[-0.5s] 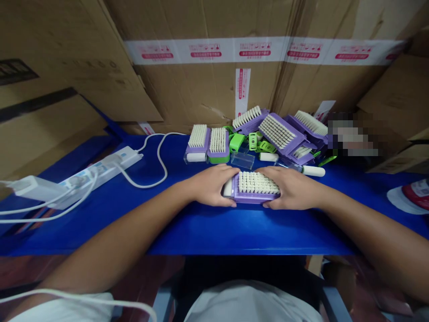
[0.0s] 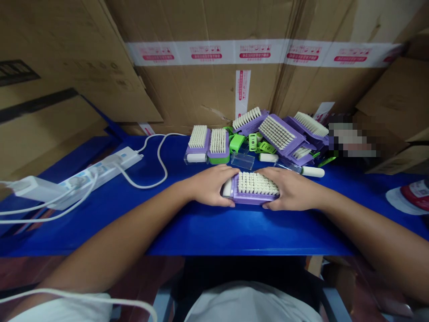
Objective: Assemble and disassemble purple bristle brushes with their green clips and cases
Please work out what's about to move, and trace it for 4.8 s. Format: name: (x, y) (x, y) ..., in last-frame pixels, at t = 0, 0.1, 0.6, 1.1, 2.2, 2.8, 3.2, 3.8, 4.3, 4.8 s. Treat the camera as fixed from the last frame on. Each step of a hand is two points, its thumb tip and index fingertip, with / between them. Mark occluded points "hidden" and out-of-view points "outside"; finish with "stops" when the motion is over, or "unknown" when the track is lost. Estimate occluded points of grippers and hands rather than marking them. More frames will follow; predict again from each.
purple brush with white bristles: (255, 187) (255, 187) (256, 185) (260, 186) (262, 191) stops
clear plastic cap: (227, 188) (227, 187) (230, 185) (235, 185) (231, 194) (230, 194) (230, 195) (224, 184) (228, 169) (231, 162)
left hand: (233, 208)/(240, 174) (233, 207)/(240, 174) (239, 203)/(236, 177) (247, 205)/(241, 177) (241, 212)/(243, 182) (239, 212)/(241, 183) (237, 212)/(241, 182) (230, 204)/(232, 178) (233, 190)/(230, 159) (234, 173)/(232, 153)

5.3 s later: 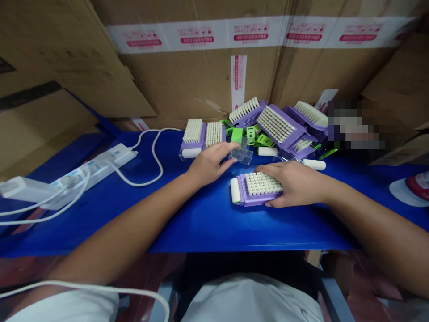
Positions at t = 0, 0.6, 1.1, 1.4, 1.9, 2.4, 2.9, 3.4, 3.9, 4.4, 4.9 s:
purple brush with white bristles: (260, 188) (261, 188) (260, 183) (261, 182) (263, 178) (266, 178) (266, 179) (262, 177) (267, 183) (269, 185) (265, 188)
clear plastic cap: (241, 156) (264, 161) stops
left hand: (235, 160)/(239, 148) (241, 171)/(250, 158) (237, 206)/(243, 161) (236, 202)/(244, 166) (236, 181)/(245, 176) (233, 183)/(246, 174) (232, 179)/(248, 166) (235, 181)/(245, 167) (249, 193)/(253, 174) (256, 194)/(260, 177) (256, 197)/(260, 176)
right hand: (268, 202)/(254, 176) (268, 201)/(254, 177) (266, 198)/(255, 172) (264, 197)/(256, 170) (263, 194)/(258, 165) (264, 193)/(259, 171) (265, 193)/(257, 175) (269, 186)/(255, 161) (258, 197)/(252, 173) (257, 201)/(253, 178) (250, 202)/(255, 177)

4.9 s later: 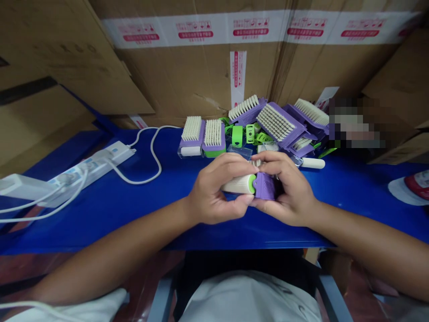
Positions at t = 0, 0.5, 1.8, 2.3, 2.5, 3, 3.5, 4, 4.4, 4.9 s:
purple brush with white bristles: (264, 186) (257, 194) (245, 183) (241, 170) (240, 169) (240, 167) (242, 165) (241, 165) (243, 164) (243, 184)
left hand: (255, 196)/(259, 174) (271, 209)/(273, 200) (256, 204)/(263, 204) (255, 200)/(259, 195) (256, 204)/(259, 199) (257, 206)/(260, 201) (252, 205)/(260, 205) (251, 206)/(258, 208) (249, 206)/(260, 209) (243, 207)/(257, 179)
right hand: (249, 200)/(254, 175) (247, 212)/(261, 187) (258, 216)/(254, 194) (259, 198)/(251, 186) (260, 202)/(251, 191) (259, 206)/(252, 196) (257, 209)/(248, 190) (261, 208)/(247, 190) (257, 206)/(247, 187) (262, 215)/(246, 202)

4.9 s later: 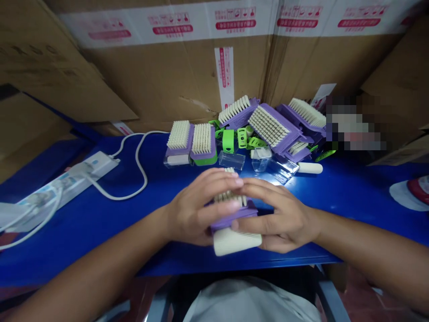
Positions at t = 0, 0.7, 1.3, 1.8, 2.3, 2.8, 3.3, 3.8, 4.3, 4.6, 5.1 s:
purple brush with white bristles: (231, 206) (228, 176) (227, 175) (224, 176) (227, 179) (226, 177) (226, 176) (225, 177) (225, 177) (225, 176) (225, 187)
left hand: (233, 231)/(245, 205) (228, 193)/(225, 153) (227, 190)/(224, 157) (222, 186)/(220, 158) (220, 186)/(222, 159) (223, 186)/(222, 157) (223, 185)/(221, 157) (220, 185)/(221, 157) (222, 186)/(222, 158) (224, 185)/(223, 156) (217, 200)/(226, 166)
right hand: (254, 242)/(235, 228) (253, 191)/(250, 169) (253, 189)/(244, 168) (250, 192)/(244, 173) (250, 189)/(245, 178) (250, 186)/(243, 174) (251, 185)/(243, 172) (250, 185)/(243, 174) (249, 187)/(243, 173) (248, 189)/(245, 168) (244, 190)/(241, 176)

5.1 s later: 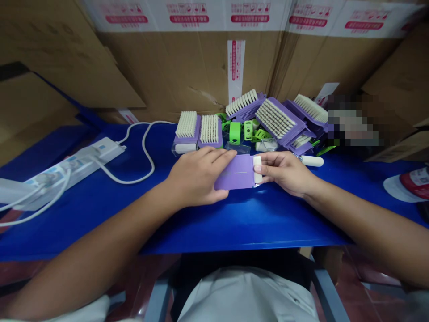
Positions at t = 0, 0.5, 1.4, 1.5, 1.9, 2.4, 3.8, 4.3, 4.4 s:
purple brush with white bristles: (232, 173) (231, 171) (233, 204) (233, 203) (230, 202) (231, 207) (227, 213) (229, 213) (227, 217)
left hand: (224, 186)/(233, 154) (224, 184)/(233, 150) (227, 215)/(255, 196) (226, 214)/(255, 197) (233, 210)/(251, 193) (226, 218)/(249, 205) (220, 226)/(250, 211) (222, 228)/(245, 213) (216, 238)/(250, 215)
right hand: (252, 173)/(248, 163) (257, 173)/(252, 155) (265, 201)/(253, 179) (264, 199)/(253, 178) (260, 197)/(249, 176) (263, 209)/(257, 186) (259, 234)/(271, 206) (259, 226)/(274, 205) (261, 234)/(275, 211)

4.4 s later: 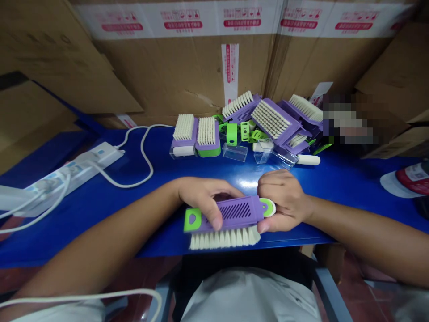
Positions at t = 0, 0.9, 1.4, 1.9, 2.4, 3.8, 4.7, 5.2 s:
purple brush with white bristles: (225, 217) (234, 175) (242, 182) (243, 184) (244, 185) (243, 180) (239, 180) (234, 182)
left hand: (214, 239)/(248, 216) (225, 193)/(240, 152) (232, 191)/(247, 170) (231, 194)/(236, 164) (231, 196)/(235, 162) (230, 188)/(237, 163) (229, 190)/(236, 162) (225, 191)/(239, 160)
right hand: (257, 233)/(272, 210) (286, 198)/(271, 159) (246, 181)/(263, 185) (251, 176)/(269, 187) (255, 173)/(274, 186) (250, 183)/(267, 189) (245, 190)/(265, 194) (248, 188)/(259, 199)

